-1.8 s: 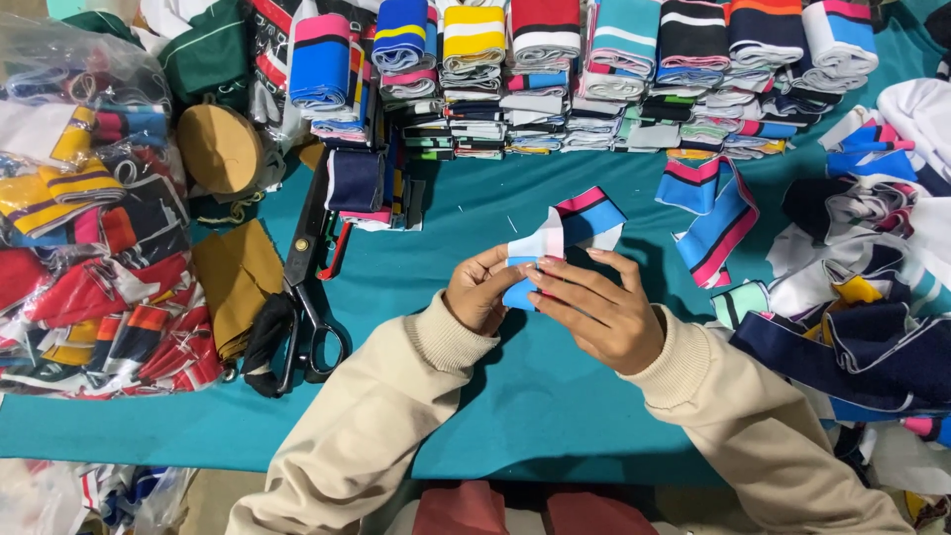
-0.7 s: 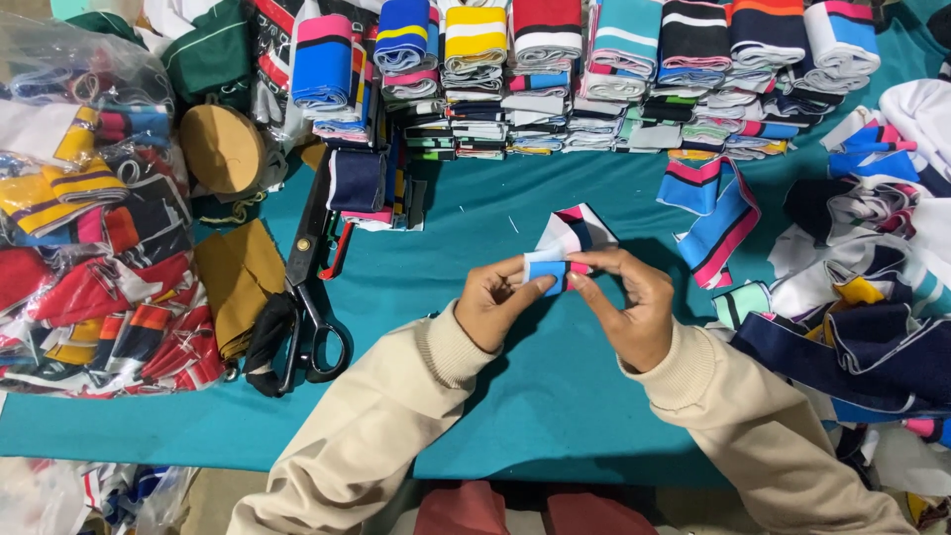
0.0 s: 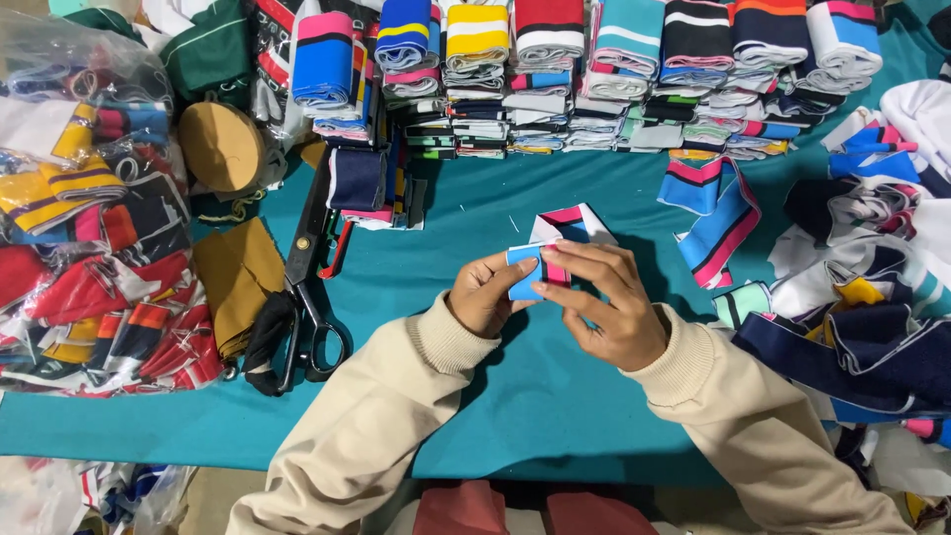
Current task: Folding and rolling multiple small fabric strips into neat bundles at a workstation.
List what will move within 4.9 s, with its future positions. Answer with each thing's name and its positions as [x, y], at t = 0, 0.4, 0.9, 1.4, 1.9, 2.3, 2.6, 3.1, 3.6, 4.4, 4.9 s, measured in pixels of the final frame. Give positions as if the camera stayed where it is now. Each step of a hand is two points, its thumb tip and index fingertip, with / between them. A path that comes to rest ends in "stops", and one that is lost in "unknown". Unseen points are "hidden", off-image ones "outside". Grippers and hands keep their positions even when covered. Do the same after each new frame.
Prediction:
left hand: [541, 261]/[548, 252] [542, 274]/[556, 259] [542, 238]/[568, 251] [559, 271]/[567, 251] [538, 249]/[549, 247] [544, 255]/[557, 253] [545, 251]/[558, 251] [567, 282]/[569, 243] [536, 258]/[539, 256] [540, 252]/[555, 247] [558, 288]/[556, 250]
right hand: [567, 286]/[535, 290] [559, 301]/[542, 308] [552, 309]/[539, 300] [563, 282]/[569, 253] [573, 284]/[554, 281] [555, 300]/[536, 311] [550, 307]/[537, 298] [570, 276]/[566, 256] [544, 303]/[548, 280] [551, 313]/[540, 305] [571, 277]/[575, 264]

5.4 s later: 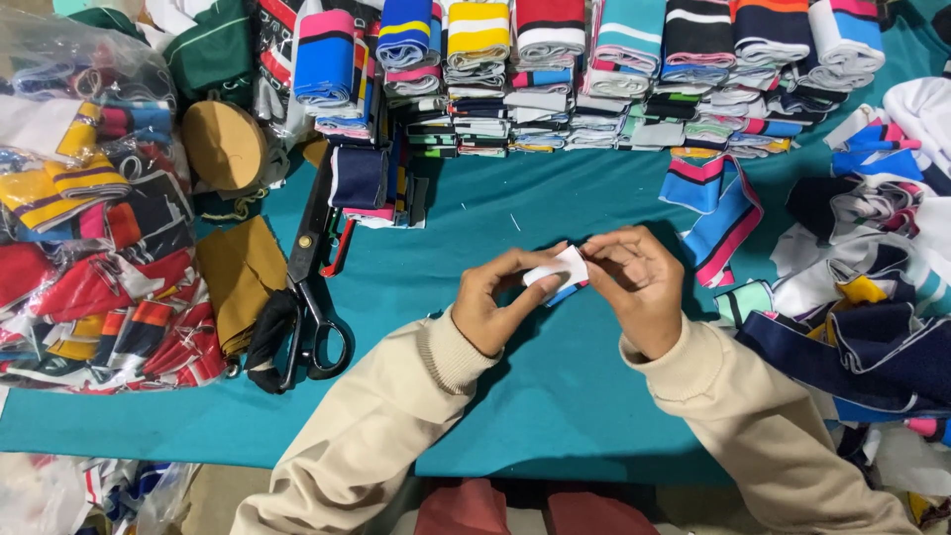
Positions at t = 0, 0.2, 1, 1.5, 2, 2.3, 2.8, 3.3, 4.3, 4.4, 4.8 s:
blue, pink and black striped fabric strip: [559, 273] [559, 281] [550, 283] [557, 275] [445, 228] [360, 175] [358, 177] [370, 178] [366, 169] stops
left hand: [563, 278]/[569, 262] [557, 292]/[562, 246] [540, 289]/[532, 278] [535, 275]/[534, 245] [438, 231]/[419, 185] [347, 173]/[312, 131] [345, 174]/[318, 141] [422, 179]/[279, 116] [392, 179]/[268, 100] [410, 171]/[263, 98] [411, 148]/[251, 99]
right hand: [587, 261]/[593, 244] [564, 272]/[579, 263] [547, 286]/[544, 268] [561, 285]/[559, 299] [557, 297]/[549, 299] [554, 297]/[551, 309] [550, 300]/[547, 311] [548, 303]/[543, 313] [544, 303]/[544, 317] [545, 305]/[544, 318] [538, 307]/[552, 317]

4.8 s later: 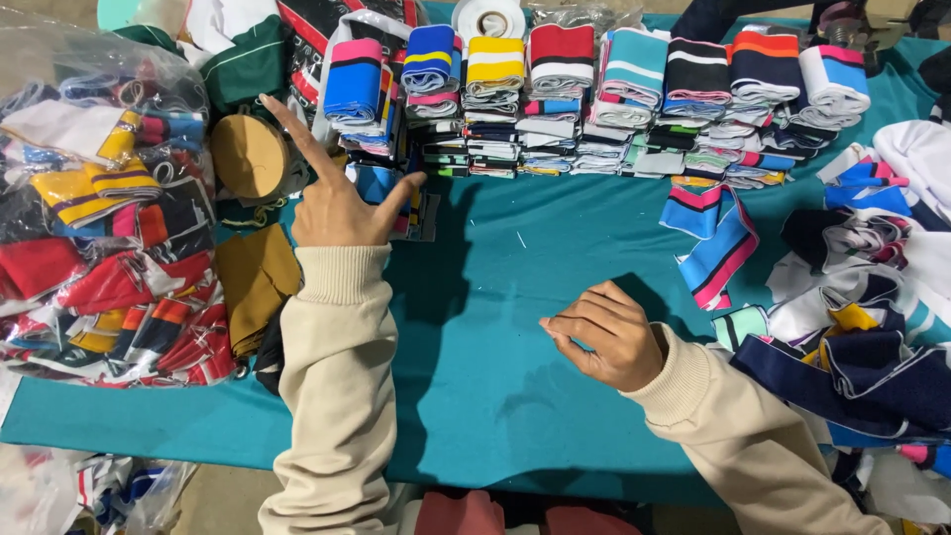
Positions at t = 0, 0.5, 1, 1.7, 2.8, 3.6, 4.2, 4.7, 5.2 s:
blue, pink and black striped fabric strip: [715, 241] [715, 241] [715, 241] [715, 241] [715, 241] [715, 241] [715, 241] [646, 257] [590, 249]
left hand: [424, 166]/[279, 115] [414, 219]/[304, 151] [398, 238]/[336, 147] [405, 210]/[295, 141] [404, 211]/[360, 189] [416, 208]/[383, 214] [577, 286]/[574, 248] [573, 295]/[570, 259] [560, 293]/[565, 259]
right hand: [541, 321]/[554, 332] [550, 318]/[541, 329] [548, 323]/[539, 332] [548, 321]/[542, 330] [549, 321]/[540, 330] [649, 243]/[647, 235] [637, 257]/[630, 232] [648, 260]/[654, 225] [613, 303]/[624, 282]

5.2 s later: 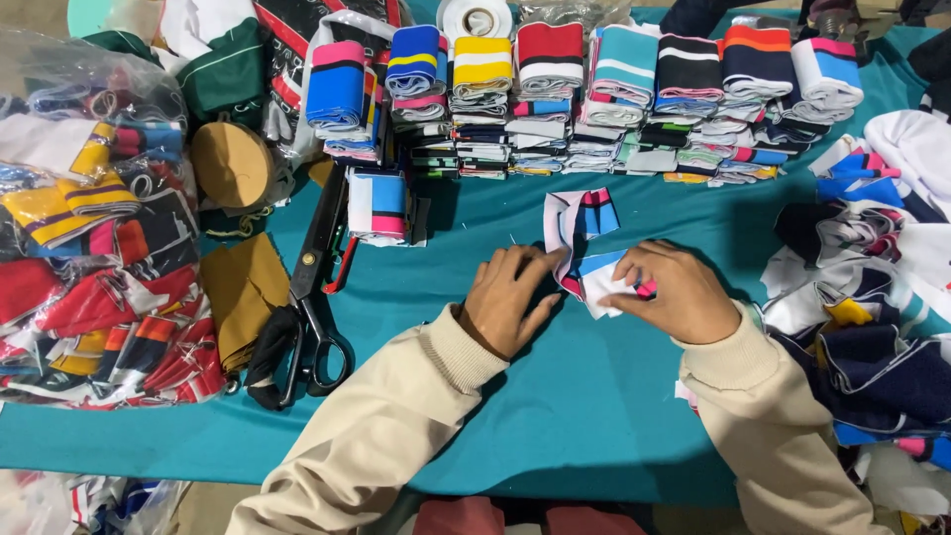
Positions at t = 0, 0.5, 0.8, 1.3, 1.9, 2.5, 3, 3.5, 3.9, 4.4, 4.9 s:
blue, pink and black striped fabric strip: [585, 250] [574, 242] [578, 245] [580, 240] [571, 255] [571, 254] [557, 243] [565, 250] stops
left hand: [556, 294]/[560, 259] [572, 302]/[559, 290] [561, 285]/[550, 302] [551, 282]/[558, 317] [550, 261]/[557, 284] [557, 276]/[573, 274] [537, 251]/[548, 239] [540, 274]/[551, 262] [538, 275]/[552, 269] [539, 272]/[557, 273] [553, 279]/[564, 263]
right hand: [609, 302]/[620, 280] [605, 283]/[598, 296] [633, 251]/[624, 256] [594, 281]/[572, 282] [556, 333]/[538, 333] [557, 293]/[558, 294] [571, 288]/[583, 262] [571, 288]/[551, 296] [561, 316]/[540, 320] [580, 284]/[561, 272] [573, 285]/[567, 263]

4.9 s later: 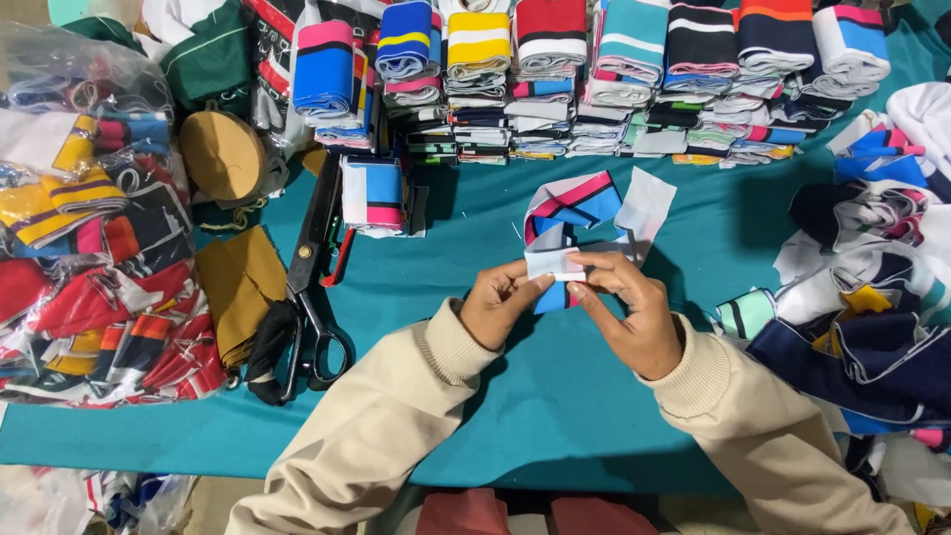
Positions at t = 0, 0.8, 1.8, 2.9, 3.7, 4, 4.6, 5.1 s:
left hand: [553, 273]/[565, 256] [538, 267]/[547, 248] [545, 260]/[556, 247] [541, 263]/[552, 245] [540, 268]/[550, 252] [545, 274]/[542, 235] [550, 292]/[511, 224] [525, 269]/[496, 220]
right hand: [573, 280]/[567, 257] [578, 277]/[553, 271] [569, 287]/[559, 275] [580, 278]/[566, 282] [570, 305]/[560, 304] [579, 289]/[569, 283] [580, 272]/[577, 257] [602, 270]/[598, 255]

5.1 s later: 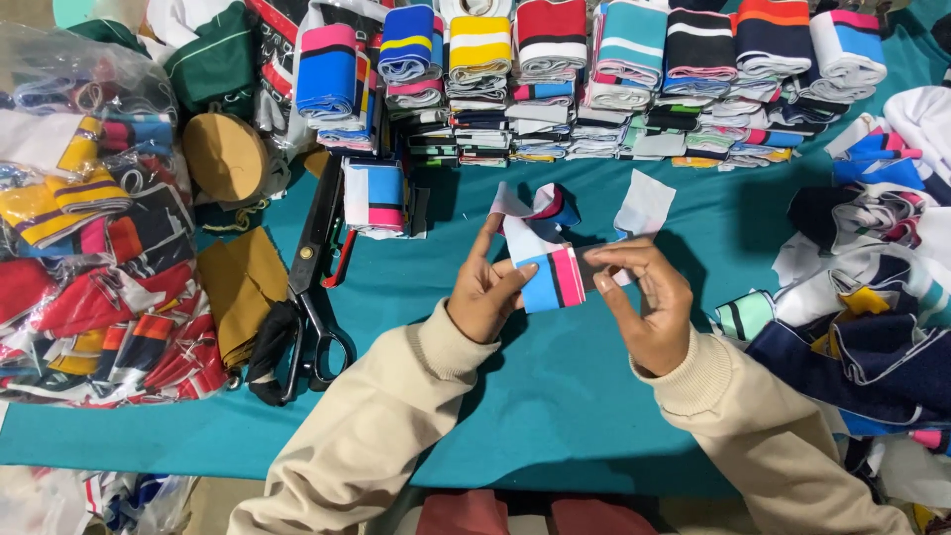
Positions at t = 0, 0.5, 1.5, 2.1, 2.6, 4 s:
blue, pink and black striped fabric strip: [547, 260] [553, 264] [549, 267] [535, 279] [542, 268] [534, 272]
left hand: [525, 271]/[496, 222] [540, 287]/[522, 223] [513, 249]/[514, 276] [534, 255]/[562, 257] [555, 266]/[573, 258] [535, 259]/[540, 273]
right hand: [601, 271]/[596, 257] [566, 311]/[550, 316] [596, 278]/[591, 266] [551, 334]/[532, 334] [566, 294]/[558, 273] [580, 276]/[567, 277]

